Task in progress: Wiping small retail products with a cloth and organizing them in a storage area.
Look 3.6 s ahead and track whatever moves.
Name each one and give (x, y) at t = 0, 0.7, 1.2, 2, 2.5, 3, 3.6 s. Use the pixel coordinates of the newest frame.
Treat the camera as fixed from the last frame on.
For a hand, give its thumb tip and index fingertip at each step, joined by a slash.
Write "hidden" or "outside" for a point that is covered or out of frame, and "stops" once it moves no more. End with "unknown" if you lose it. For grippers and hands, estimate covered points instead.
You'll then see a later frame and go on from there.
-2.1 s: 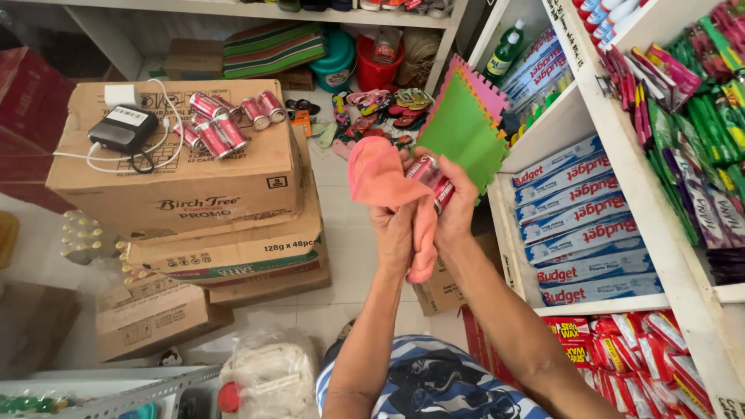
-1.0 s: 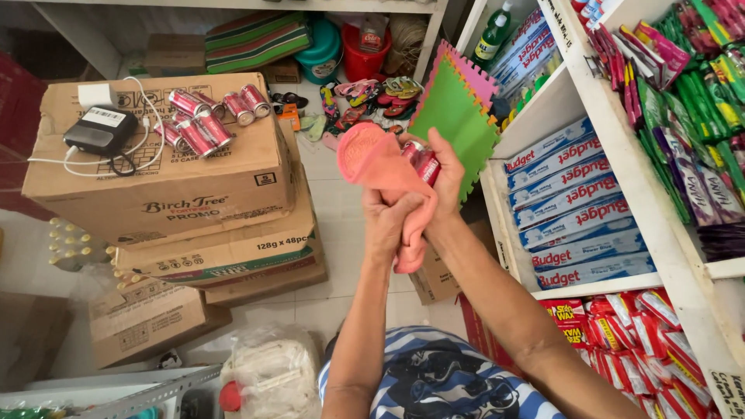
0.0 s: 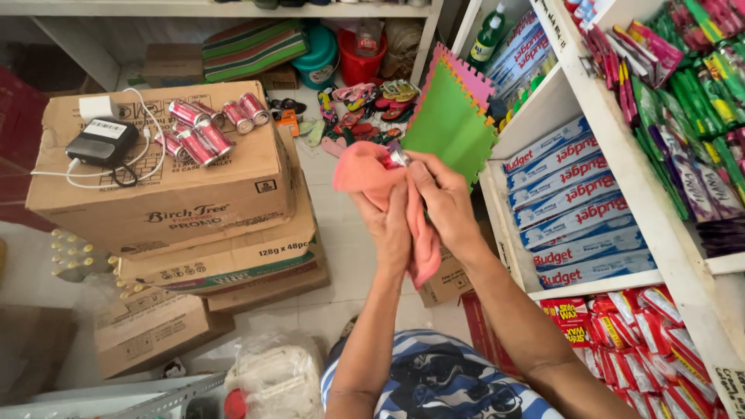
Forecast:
pink cloth: (384, 192) (382, 206) (378, 207) (410, 195) (407, 187) (399, 177) (421, 175)
pair of red batteries: (395, 158) (410, 192) (410, 182) (435, 181) (432, 178) (434, 172) (444, 171)
left hand: (405, 188)/(365, 166) (376, 178)/(361, 175) (385, 193)/(388, 179) (403, 157)/(422, 149) (447, 199)/(405, 163) (395, 168)/(401, 150) (431, 171)/(425, 163)
right hand: (415, 167)/(399, 154) (397, 218)/(394, 176) (420, 202)/(425, 160) (439, 171)/(428, 152) (433, 153)/(428, 141) (451, 151)/(447, 143) (458, 154)/(462, 143)

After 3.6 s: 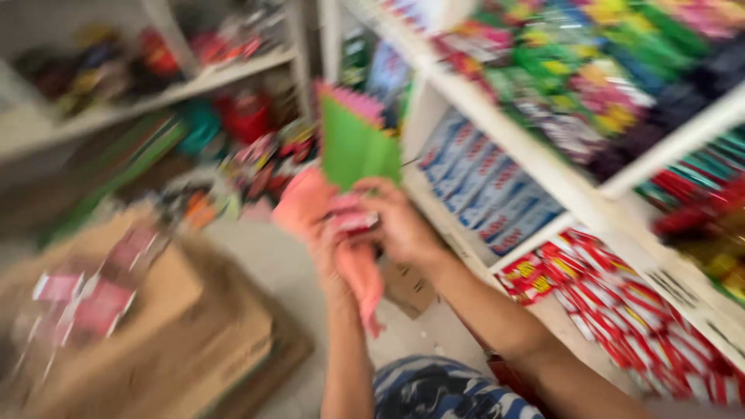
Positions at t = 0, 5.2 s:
pink cloth: (332, 233) (393, 206)
left hand: (339, 226)/(331, 219) (392, 203)/(398, 197)

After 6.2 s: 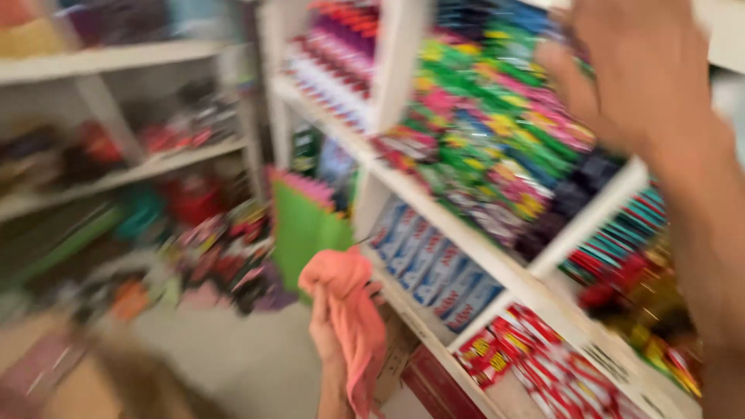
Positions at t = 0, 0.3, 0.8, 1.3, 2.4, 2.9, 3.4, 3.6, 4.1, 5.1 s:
pink cloth: (349, 308) (282, 317) outside outside (161, 368) (198, 356) (205, 375) (209, 358) (231, 367) (253, 356)
pair of red batteries: hidden outside outside outside outside (71, 401) outside outside outside outside
left hand: (319, 289)/(346, 268) (233, 312)/(271, 271) outside outside (161, 369)/(167, 365) (212, 343)/(192, 331) (201, 367)/(197, 341) (231, 353)/(214, 330) (205, 359)/(206, 326) (225, 327)/(227, 326)

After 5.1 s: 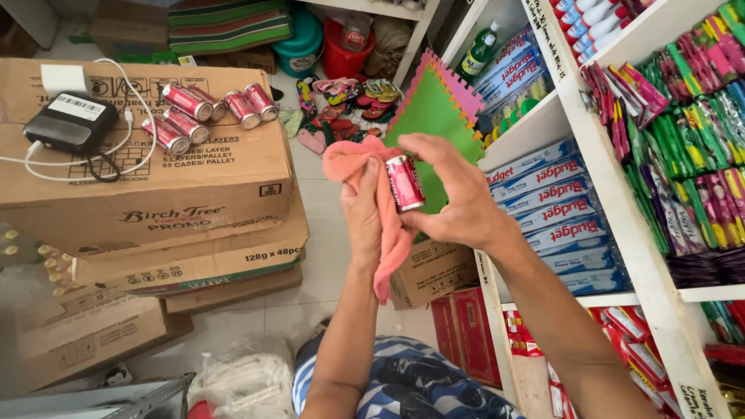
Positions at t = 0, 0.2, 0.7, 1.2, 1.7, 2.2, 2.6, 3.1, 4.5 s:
pink cloth: (378, 200) (385, 196) (394, 190) (403, 162) (409, 170) (433, 173) (419, 174) (411, 169) (411, 191)
pair of red batteries: (404, 183) (414, 177) (416, 178) (426, 174) (454, 167) (472, 175) (471, 175) (445, 176) (444, 176)
left hand: (374, 160)/(369, 161) (383, 156)/(382, 152) (395, 152)/(396, 156) (411, 143)/(415, 152) (345, 147)/(402, 124) (443, 194)/(445, 185) (420, 186)/(424, 176) (401, 161)/(417, 160) (409, 164)/(410, 160)
right hand: (398, 212)/(404, 139) (400, 205)/(409, 141) (398, 190)/(409, 138) (419, 190)/(420, 145) (454, 187)/(464, 143) (452, 189)/(465, 153) (457, 194)/(473, 152) (421, 216)/(449, 147) (422, 193)/(452, 147)

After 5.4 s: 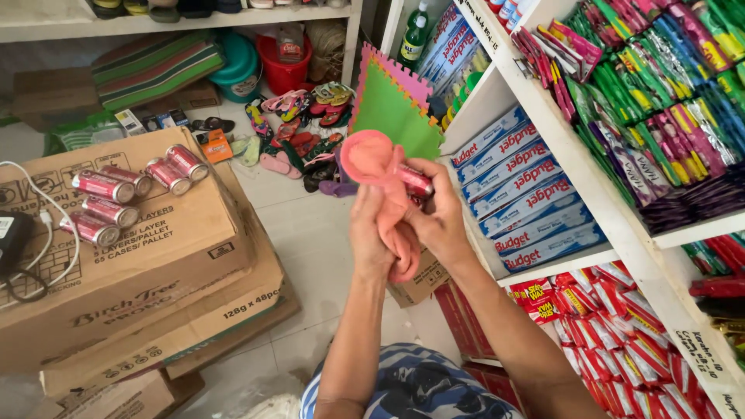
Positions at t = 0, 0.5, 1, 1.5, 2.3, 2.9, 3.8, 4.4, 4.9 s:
pink cloth: (382, 192) (374, 197) (376, 195) (394, 191) (387, 197) (384, 199) (396, 205) (383, 197) (383, 203)
pair of red batteries: (413, 184) (403, 191) (422, 194) (467, 155) (432, 177) (418, 183) (413, 178) (412, 187) (411, 195)
left hand: (372, 190)/(378, 176) (351, 190)/(360, 175) (362, 192)/(362, 168) (348, 180)/(370, 174) (423, 200)/(421, 187) (417, 199)/(395, 178) (420, 204)/(381, 167) (414, 203)/(374, 168) (396, 188)/(393, 167)
right hand: (391, 207)/(410, 162) (389, 208)/(408, 171) (406, 211)/(425, 175) (450, 170)/(480, 138) (412, 189)/(436, 157) (434, 179)/(410, 153) (432, 181)/(402, 160) (421, 184)/(391, 161) (393, 222)/(402, 172)

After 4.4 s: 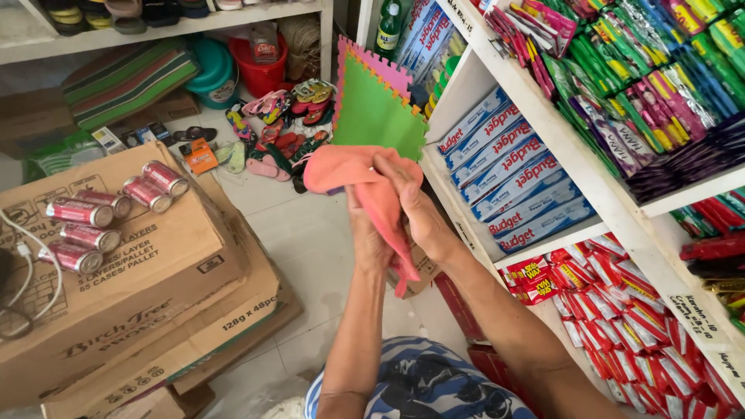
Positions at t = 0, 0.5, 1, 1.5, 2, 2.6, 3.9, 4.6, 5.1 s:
pink cloth: (370, 192) (370, 199) (398, 207) (401, 224) (396, 224) (389, 227) (374, 212) (384, 239) (401, 212)
pair of red batteries: (398, 180) (398, 188) (416, 185) (417, 182) (411, 179) (409, 204) (396, 219) (403, 199) (424, 203)
left hand: (402, 195)/(359, 163) (381, 183)/(377, 161) (391, 176)/(390, 168) (397, 177)/(405, 165) (390, 172)/(396, 159) (393, 167)/(407, 173) (380, 180)/(391, 179) (367, 180)/(385, 182) (396, 178)/(412, 181)
right hand: (406, 178)/(374, 155) (382, 217)/(387, 165) (402, 209)/(413, 152) (404, 205)/(412, 161) (398, 210)/(409, 158) (392, 236)/(403, 164) (369, 232)/(383, 184) (384, 207)/(398, 181) (407, 174)/(406, 184)

